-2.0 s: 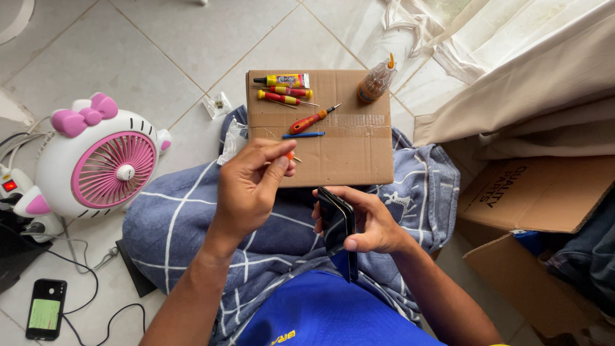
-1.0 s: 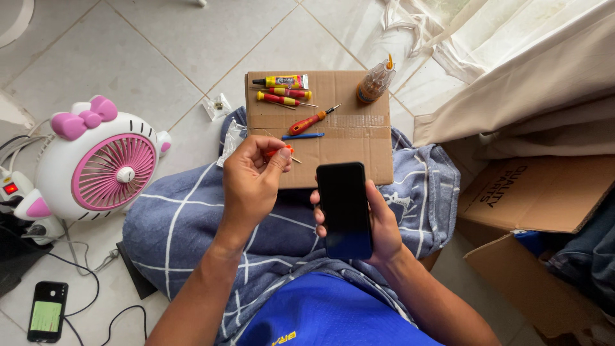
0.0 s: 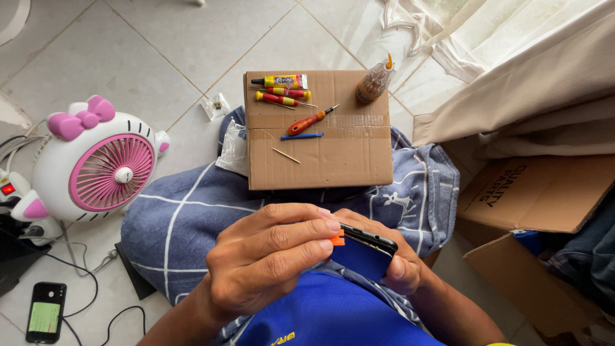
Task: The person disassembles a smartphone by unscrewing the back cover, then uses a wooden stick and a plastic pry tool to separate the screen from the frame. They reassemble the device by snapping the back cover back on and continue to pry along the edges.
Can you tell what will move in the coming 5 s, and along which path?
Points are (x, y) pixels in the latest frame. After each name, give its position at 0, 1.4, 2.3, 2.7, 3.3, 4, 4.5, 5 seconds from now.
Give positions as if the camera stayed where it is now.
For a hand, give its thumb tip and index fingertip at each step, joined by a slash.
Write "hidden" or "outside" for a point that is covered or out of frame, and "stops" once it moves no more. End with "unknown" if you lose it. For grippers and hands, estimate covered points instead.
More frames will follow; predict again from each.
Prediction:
left hand: (331, 250)/(327, 239) (308, 246)/(322, 234) (326, 259)/(322, 241) (317, 265)/(328, 234) (308, 245)/(322, 235) (309, 266)/(322, 240) (311, 288)/(326, 247) (309, 282)/(327, 245)
right hand: (398, 266)/(329, 235) (388, 266)/(324, 238) (389, 262)/(327, 246) (386, 262)/(329, 245) (387, 261)/(326, 254) (392, 253)/(321, 229) (399, 258)/(332, 256) (391, 261)/(327, 250)

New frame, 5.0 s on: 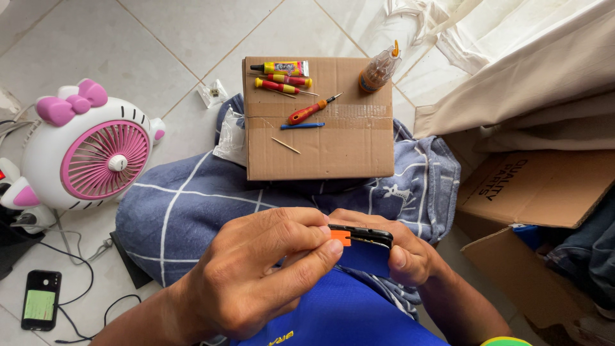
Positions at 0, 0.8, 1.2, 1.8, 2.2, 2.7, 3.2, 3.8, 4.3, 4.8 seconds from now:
black smartphone: (363, 248) (363, 249) (364, 258) (356, 249) (358, 251) (358, 244) (359, 237) (356, 238) stops
orange plastic pry tool: (340, 237) (346, 244) (348, 259) (339, 246) (340, 251) (342, 241) (343, 214) (341, 218) (345, 223) (348, 228)
left hand: (314, 279)/(335, 242) (311, 294)/(336, 252) (334, 269)/(339, 266) (321, 269)/(333, 249) (331, 267)/(336, 255) (318, 270)/(337, 245) (318, 231)/(338, 215) (318, 245)/(336, 220) (325, 250)/(337, 224) (325, 254)/(342, 231)
right hand: (398, 258)/(330, 244) (398, 264)/(332, 242) (408, 288)/(333, 228) (392, 271)/(321, 225) (395, 271)/(321, 232) (390, 261)/(325, 236) (389, 230)/(328, 228) (379, 236)/(327, 217) (373, 239)/(324, 221) (374, 246)/(323, 222)

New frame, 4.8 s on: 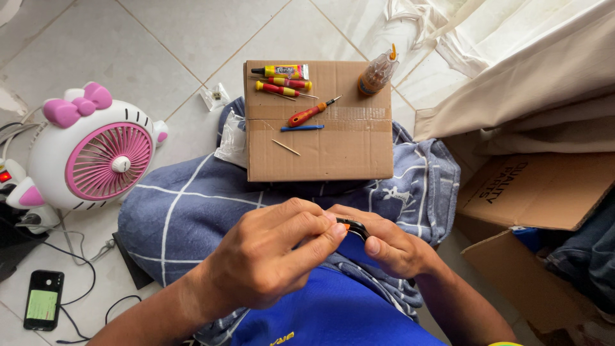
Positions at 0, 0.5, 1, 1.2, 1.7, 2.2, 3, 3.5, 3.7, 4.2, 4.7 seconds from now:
black smartphone: (353, 242) (354, 247) (357, 243) (358, 246) (356, 243) (356, 248) (367, 248) (371, 246) (374, 250) (373, 249) (354, 235)
orange plastic pry tool: (345, 227) (332, 226) (317, 225) (326, 242) hidden hidden hidden hidden (330, 236) (332, 228) (335, 218)
left hand: (322, 252)/(339, 229) (335, 265)/(345, 237) (313, 230)/(305, 220) (323, 247)/(321, 240) (320, 258)/(326, 237) (308, 261)/(322, 242) (318, 242)/(328, 240) (326, 239)/(328, 240) (330, 240)/(326, 240) (329, 236)/(329, 235) (330, 220)/(325, 214)
right hand: (371, 245)/(322, 223) (369, 253)/(324, 235) (400, 259)/(328, 219) (398, 270)/(328, 227) (390, 264)/(326, 223) (394, 267)/(327, 233) (410, 267)/(337, 229) (416, 270)/(343, 223) (421, 276)/(344, 225) (422, 277)/(344, 224) (377, 229)/(323, 213)

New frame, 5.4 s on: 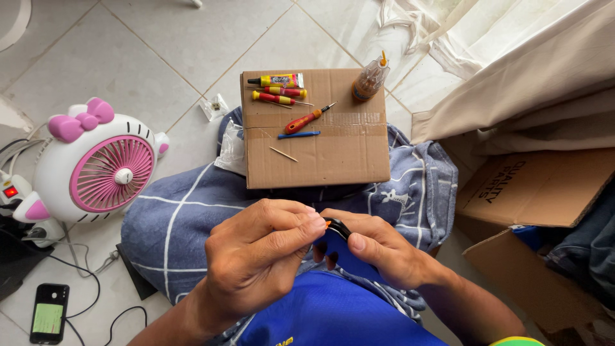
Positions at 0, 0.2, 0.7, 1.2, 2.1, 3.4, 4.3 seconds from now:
black smartphone: (343, 249) (339, 249) (334, 259) (333, 266) (329, 260) (316, 181) (320, 183)
orange plastic pry tool: (326, 224) (322, 226) hidden hidden (309, 243) (288, 165) hidden
left hand: (311, 232)/(321, 224) (306, 233)/(313, 227) (290, 245)/(307, 233) (282, 252)/(298, 242) (302, 251)/(301, 243) (280, 170)/(279, 166) (277, 187)/(286, 176)
right hand: (356, 238)/(309, 234) (350, 240)/(305, 239) (334, 240)/(300, 254) (318, 239)/(296, 261) (345, 258)/(302, 260) (322, 176)/(297, 190) (324, 177)/(297, 185)

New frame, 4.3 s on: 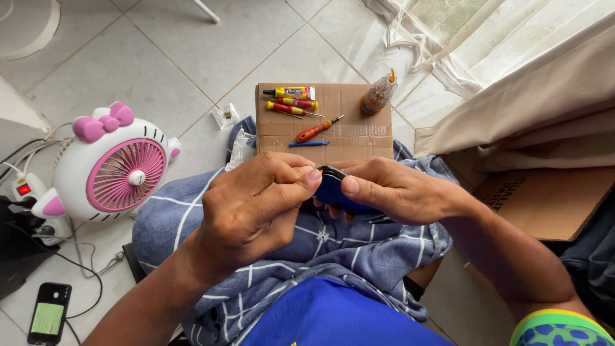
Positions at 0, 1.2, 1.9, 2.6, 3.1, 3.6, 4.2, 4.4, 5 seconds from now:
black smartphone: (338, 190) (327, 173) (328, 158) (332, 161) (331, 162) (330, 165) stops
orange plastic pry tool: hidden (279, 138) (296, 155) (313, 171) (320, 171) (322, 175) (322, 172) (322, 174) hidden
left hand: (302, 192)/(313, 182) (281, 142)/(273, 140) (316, 162)/(310, 158) (326, 186)/(324, 152) (317, 177)/(316, 166) (321, 179)/(320, 165) (319, 178)/(317, 165) (320, 182)/(318, 167) (314, 185)/(319, 173)
right hand: (345, 184)/(314, 192) (359, 152)/(310, 146) (352, 171)/(321, 131) (339, 187)/(341, 122) (320, 192)/(342, 129) (318, 188)/(342, 128) (314, 188)/(339, 127) (314, 186)/(339, 126) (313, 196)/(333, 128)

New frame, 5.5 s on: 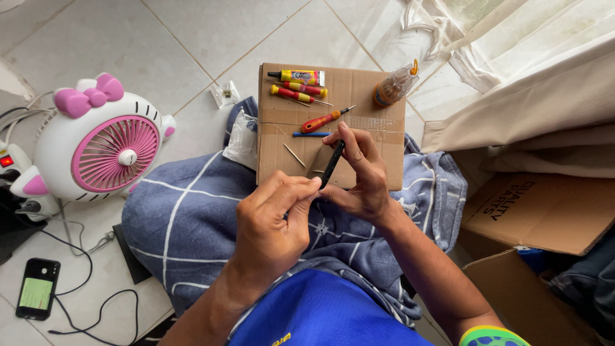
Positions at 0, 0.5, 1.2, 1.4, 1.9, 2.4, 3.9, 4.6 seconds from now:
left hand: (313, 188)/(315, 181) (311, 192)/(315, 186) (314, 189)/(313, 189) (314, 190)/(313, 190) (314, 190)/(314, 191) (314, 191)/(313, 193) (316, 182)/(312, 172) (311, 189)/(307, 190)
right hand: (313, 195)/(342, 124) (312, 191)/(342, 122) (313, 195)/(341, 124) (313, 194)/(341, 123) (314, 192)/(342, 122) (313, 194)/(341, 122) (315, 193)/(338, 129) (311, 198)/(330, 130)

